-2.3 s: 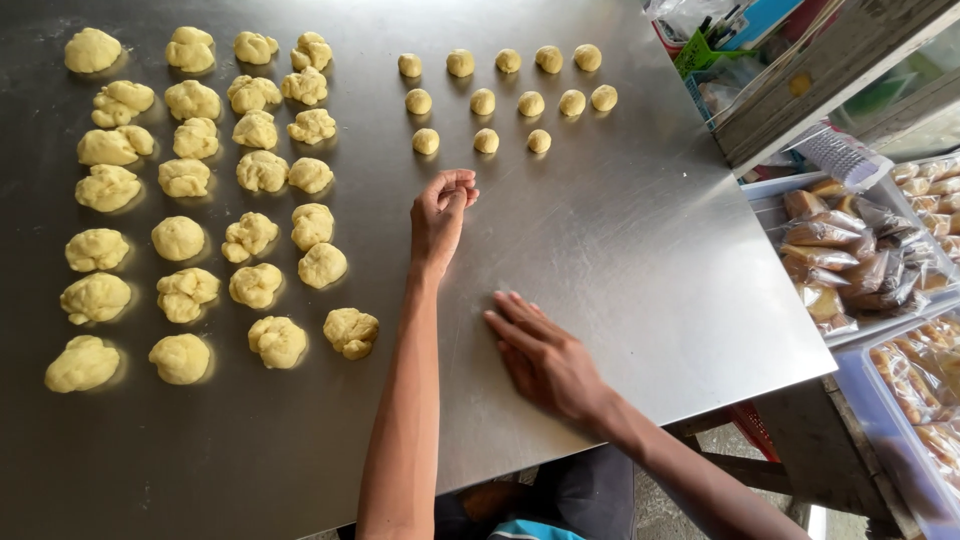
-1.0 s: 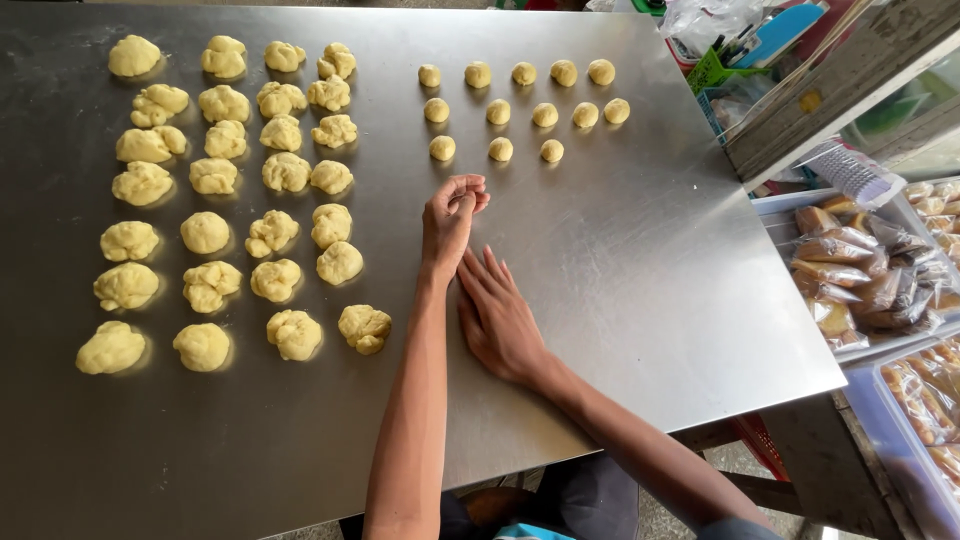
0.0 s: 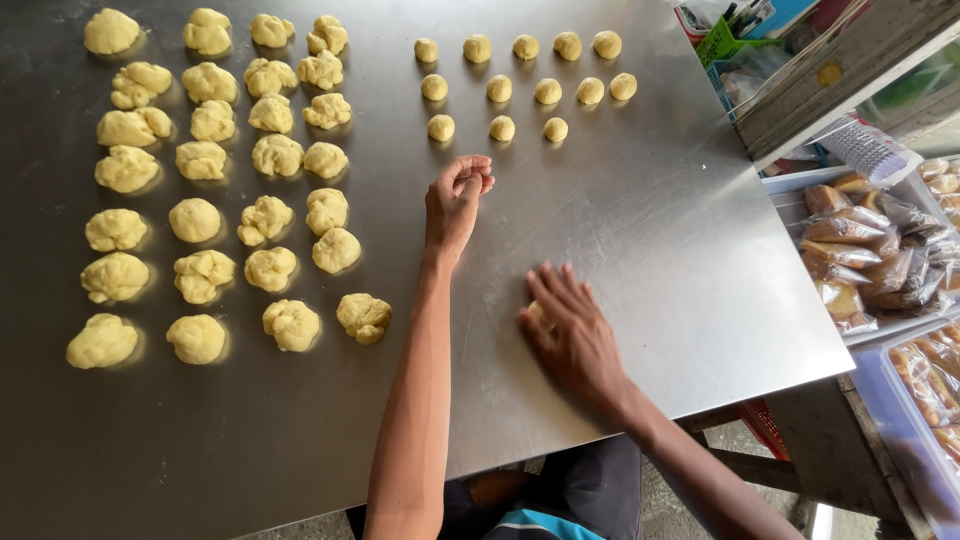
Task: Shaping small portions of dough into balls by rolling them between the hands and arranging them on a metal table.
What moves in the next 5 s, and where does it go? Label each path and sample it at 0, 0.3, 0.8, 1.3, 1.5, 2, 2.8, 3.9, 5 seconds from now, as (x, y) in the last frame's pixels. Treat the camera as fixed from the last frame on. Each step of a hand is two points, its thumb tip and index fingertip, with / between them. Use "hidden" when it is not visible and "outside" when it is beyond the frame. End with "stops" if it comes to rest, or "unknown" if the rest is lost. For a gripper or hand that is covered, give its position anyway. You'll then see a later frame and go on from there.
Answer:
right hand: (520, 318)/(526, 276) (468, 243)/(474, 207) (524, 279)/(533, 242) (510, 346)/(493, 299) (516, 291)/(523, 249) (504, 354)/(496, 301) (516, 324)/(522, 282) (477, 320)/(455, 281) (493, 263)/(496, 229)

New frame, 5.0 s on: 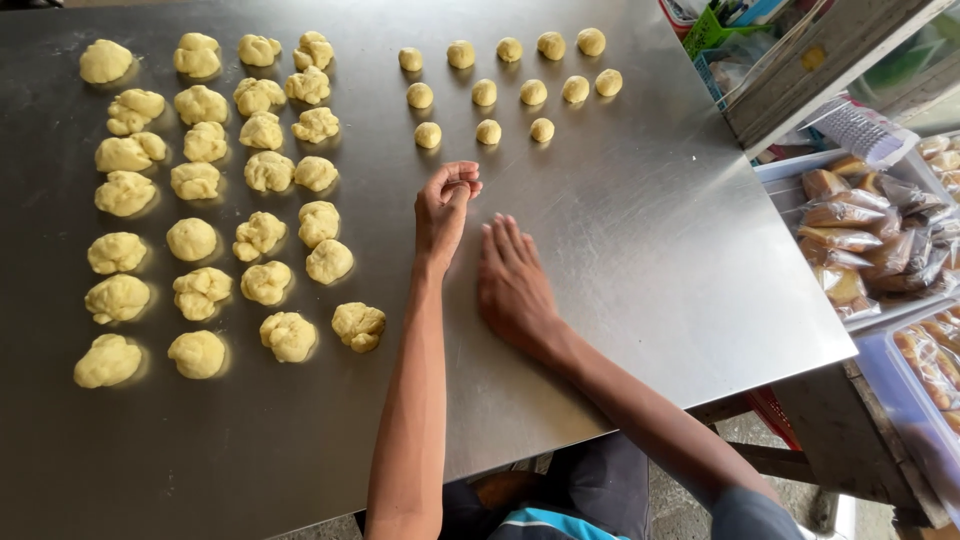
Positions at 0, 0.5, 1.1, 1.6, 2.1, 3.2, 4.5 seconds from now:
small yellow dough ball: hidden hidden (522, 337) hidden hidden hidden (537, 323)
right hand: (483, 266)/(484, 232) (515, 323)/(516, 286) (511, 348)/(513, 301) (462, 347)/(453, 301) (466, 274)/(467, 238) (514, 340)/(509, 303) (518, 326)/(525, 281)

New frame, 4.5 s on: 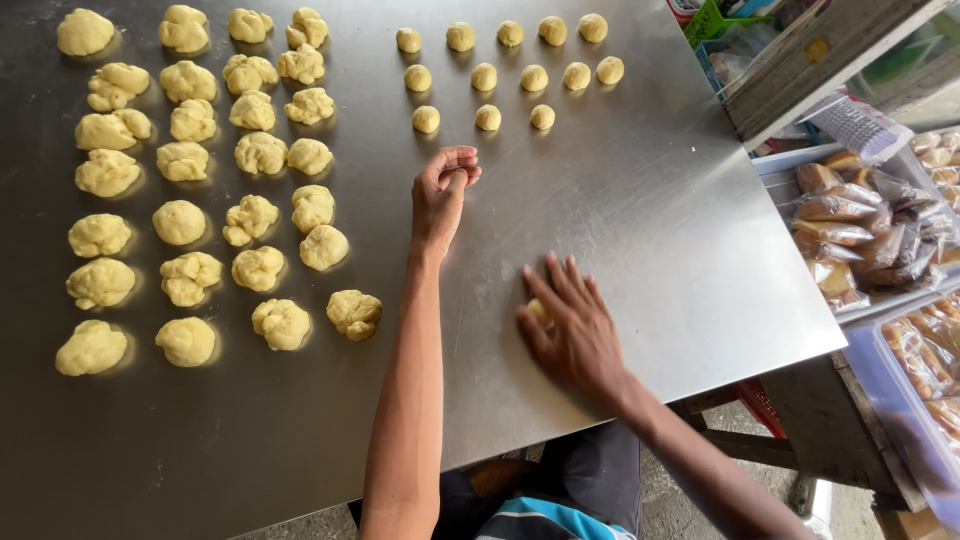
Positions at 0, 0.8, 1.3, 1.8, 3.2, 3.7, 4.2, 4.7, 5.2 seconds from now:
right hand: (518, 316)/(525, 269) (499, 253)/(505, 217) (528, 307)/(536, 264) (482, 327)/(464, 289) (537, 308)/(541, 263) (488, 320)/(478, 282) (466, 250)/(465, 211) (504, 234)/(510, 198) (528, 280)/(524, 243)

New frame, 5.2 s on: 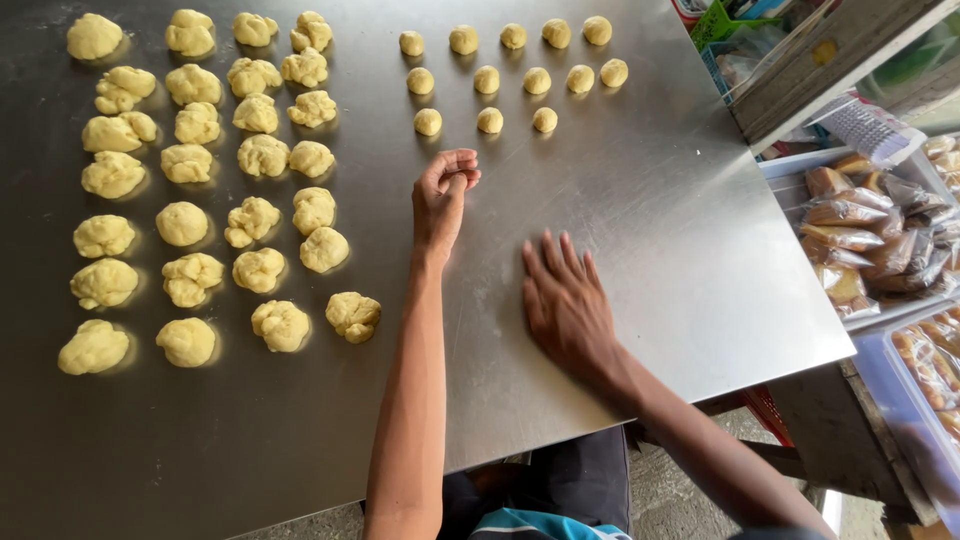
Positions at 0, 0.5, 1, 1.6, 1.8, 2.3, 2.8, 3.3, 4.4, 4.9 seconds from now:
small yellow dough ball: hidden hidden hidden hidden hidden hidden hidden hidden (541, 232) (529, 261)
right hand: (526, 285)/(523, 247) (494, 336)/(488, 295) (453, 307)/(440, 268) (446, 294)/(438, 252) (505, 307)/(501, 270) (470, 311)/(459, 273) (453, 278)/(442, 239) (459, 228)/(468, 195) (526, 219)/(547, 190) (518, 274)/(524, 232)

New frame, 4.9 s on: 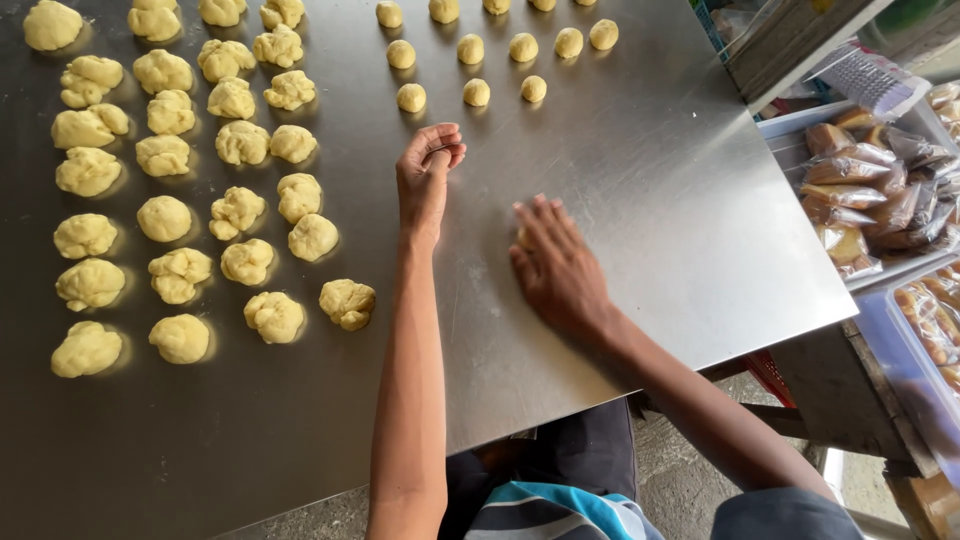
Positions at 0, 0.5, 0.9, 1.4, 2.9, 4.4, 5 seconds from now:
small yellow dough ball: (523, 237) (528, 231) (532, 226) (536, 220) hidden hidden hidden
right hand: (513, 251)/(516, 207) (469, 249)/(460, 219) (476, 165)/(488, 130) (528, 220)/(541, 188) (445, 182)/(459, 149) (457, 256)/(450, 218) (448, 224)/(444, 187)

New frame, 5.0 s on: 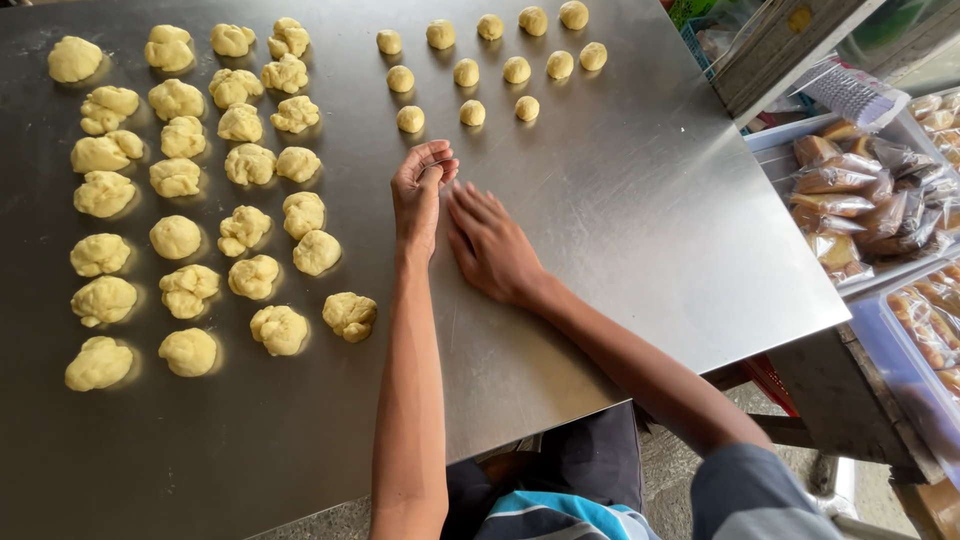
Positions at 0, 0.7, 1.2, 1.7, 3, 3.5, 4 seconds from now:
right hand: (449, 235)/(445, 200) (470, 241)/(462, 210) (456, 233)/(446, 198) (484, 197)/(488, 164) (473, 220)/(475, 181) (492, 206)/(510, 165) (506, 226)/(524, 181)

